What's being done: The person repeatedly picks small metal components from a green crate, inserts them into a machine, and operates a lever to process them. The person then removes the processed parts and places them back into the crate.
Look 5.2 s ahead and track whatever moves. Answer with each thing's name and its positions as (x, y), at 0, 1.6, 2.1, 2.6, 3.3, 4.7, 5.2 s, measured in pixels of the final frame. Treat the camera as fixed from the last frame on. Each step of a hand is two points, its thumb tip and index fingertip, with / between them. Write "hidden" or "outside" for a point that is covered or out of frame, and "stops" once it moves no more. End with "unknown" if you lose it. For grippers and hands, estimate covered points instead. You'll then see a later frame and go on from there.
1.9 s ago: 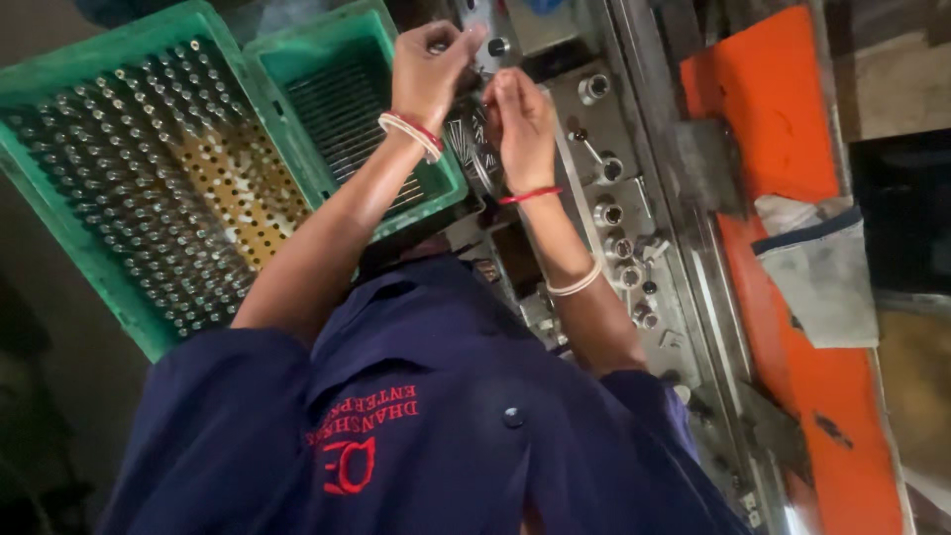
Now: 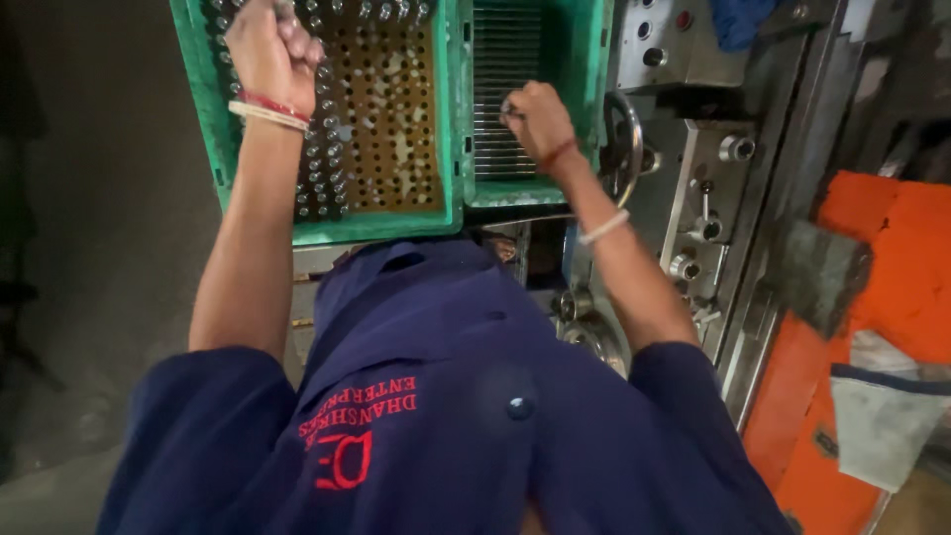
steel shaft: hidden hidden (567, 99) (680, 172) (699, 200) (555, 121) (842, 209)
small metal pin tool: hidden (568, 144) (595, 148) (639, 185) (707, 242) (682, 367) hidden
left hand: outside/(275, 18) outside (564, 35)/(531, 70) (706, 88)/(704, 116) (747, 189)/(700, 207) (597, 49)/(583, 76) outside
right hand: (506, 117)/(510, 110) (552, 142)/(562, 132) (584, 156)/(582, 159) (680, 224)/(689, 235) (702, 259)/(721, 253) (679, 342)/(678, 370) outside

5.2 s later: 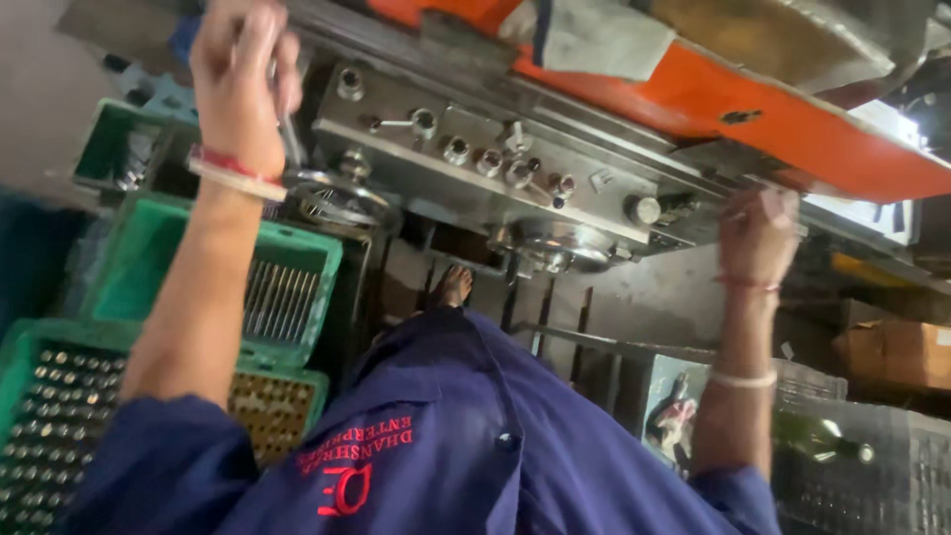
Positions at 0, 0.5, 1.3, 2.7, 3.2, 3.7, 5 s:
steel shaft: (284, 126) outside outside outside outside outside hidden
left hand: (262, 23)/(269, 40) outside outside outside outside outside outside
right hand: (741, 210)/(738, 208) outside outside outside outside outside outside

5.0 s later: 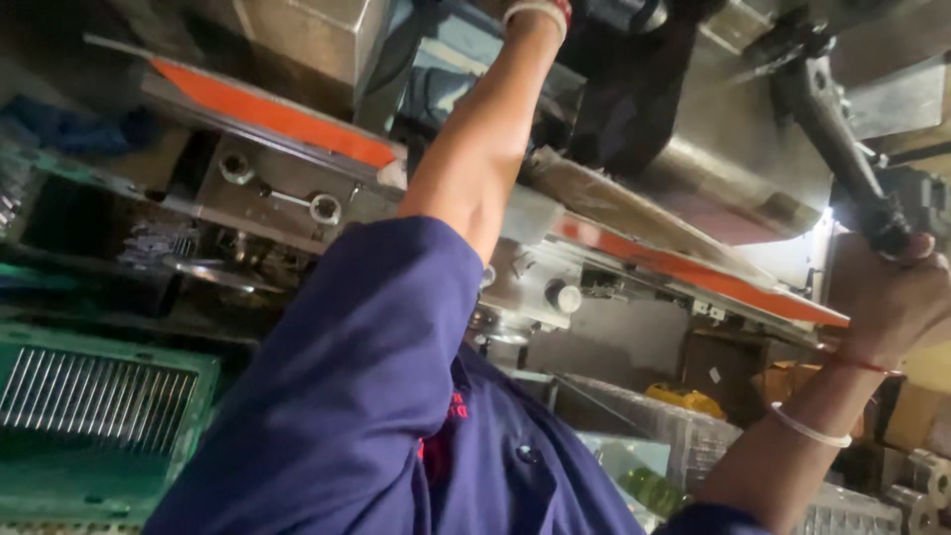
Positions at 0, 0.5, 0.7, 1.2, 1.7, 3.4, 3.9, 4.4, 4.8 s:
steel shaft: hidden hidden hidden hidden (92, 185) (157, 269) hidden hidden hidden
small metal pin tool: hidden hidden hidden (405, 218) hidden (166, 287) (181, 279) (196, 271) (208, 265)
long dark machine lever: (841, 149) (815, 142) (818, 138) hidden hidden hidden hidden hidden hidden
small control lever with black knob: (290, 198) (290, 198) (290, 198) (324, 171) (351, 150) (339, 147) stops
right hand: (911, 232)/(896, 248) (882, 232)/(891, 235) (852, 236)/(875, 244) (399, 200)/(392, 156) (318, 185)/(323, 169) (171, 279)/(164, 269) (222, 295)/(217, 297) (217, 289)/(223, 276) (198, 279)/(200, 267)

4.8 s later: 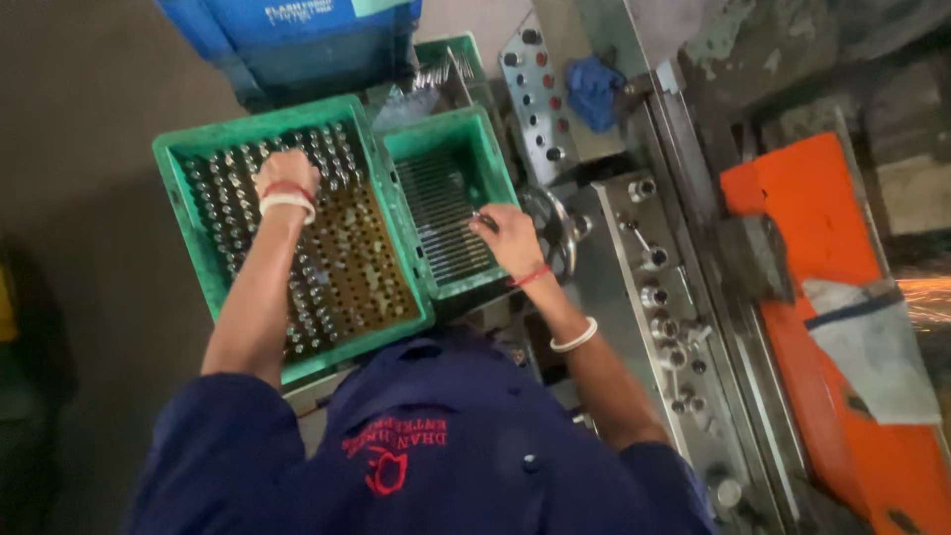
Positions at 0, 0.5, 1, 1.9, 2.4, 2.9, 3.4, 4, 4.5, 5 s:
steel shaft: hidden hidden (467, 208) (552, 240) (586, 247) (503, 282) (569, 205) (582, 259) (585, 260) (583, 278)
small metal pin tool: (486, 221) (502, 225) (499, 228) (559, 255) (603, 274) hidden hidden (590, 290) (596, 293) hidden
left hand: (311, 171)/(302, 173) (308, 163)/(295, 175) (460, 186)/(455, 206) (557, 181)/(563, 197) (612, 234)/(594, 236) (604, 248)/(578, 264) (598, 175)/(570, 207) (614, 252)/(589, 267) (615, 251)/(591, 259) (612, 270)/(591, 281)
right hand: (473, 224)/(480, 218) (488, 229)/(497, 220) (495, 229)/(495, 241) (555, 272)/(571, 279) (608, 287)/(612, 281) (600, 299)/(610, 290) (549, 299)/(556, 311) (586, 305)/(594, 297) (594, 309)/(595, 299) (587, 310)/(592, 351)

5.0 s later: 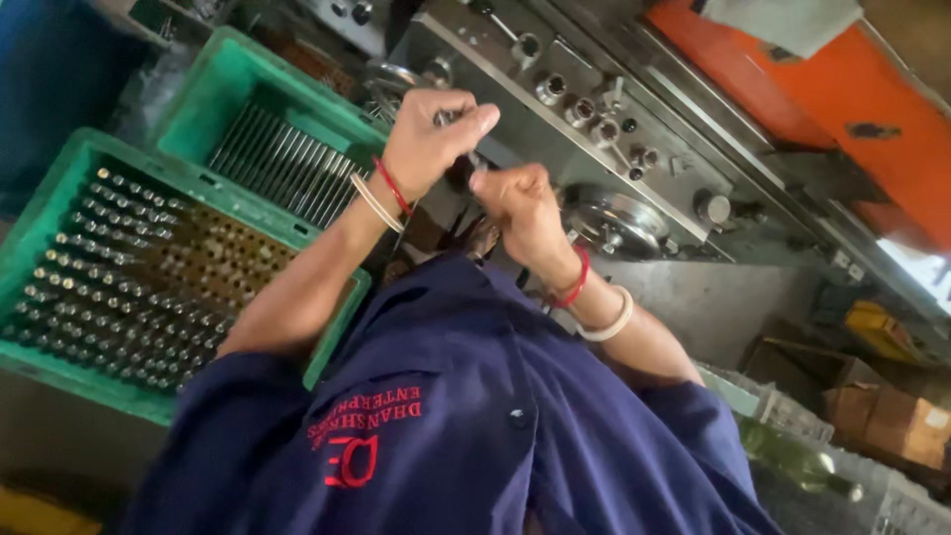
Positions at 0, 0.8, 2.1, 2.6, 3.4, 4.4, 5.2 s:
steel shaft: hidden hidden outside hidden hidden hidden (376, 61)
steel shaft: (458, 137) hidden (889, 11) (909, 19) hidden hidden hidden
right hand: (475, 168)/(505, 208) outside outside outside outside (566, 151)/(575, 118) (441, 58)/(437, 87)

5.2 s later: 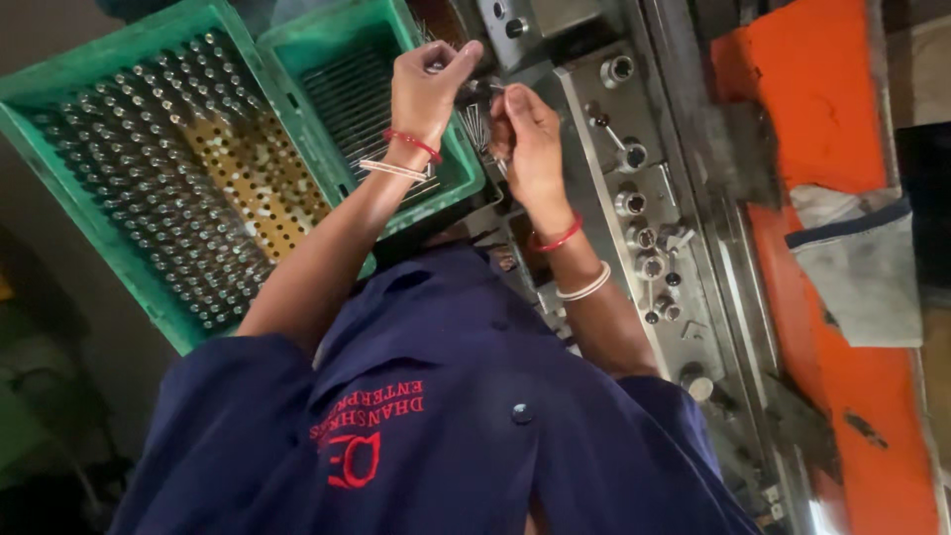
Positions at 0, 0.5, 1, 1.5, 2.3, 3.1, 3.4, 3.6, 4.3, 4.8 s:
steel shaft: (453, 76) (441, 80) (379, 116) (371, 138) hidden hidden hidden hidden hidden hidden
steel shaft: hidden hidden hidden hidden hidden (337, 132) (422, 136) (464, 136) (512, 152) (435, 219)
small metal pin tool: (495, 89) (466, 91) hidden hidden hidden (393, 148) (478, 167) (489, 169) (538, 181) hidden
left hand: (475, 44)/(460, 81) (465, 48)/(451, 69) (350, 46)/(355, 68) (97, 160)/(114, 181) (257, 136)/(243, 134) (319, 116)/(323, 144) (374, 77)/(386, 96) (449, 84)/(460, 100) (537, 129)/(522, 150) (529, 141)/(504, 172)
right hand: (513, 95)/(499, 118) (485, 91)/(473, 119) (393, 130)/(389, 133) (373, 144)/(370, 135) (422, 134)/(417, 121) (385, 152)/(383, 156) (458, 163)/(471, 176) (484, 167)/(501, 180) (544, 194)/(547, 182) (539, 197)/(537, 184)

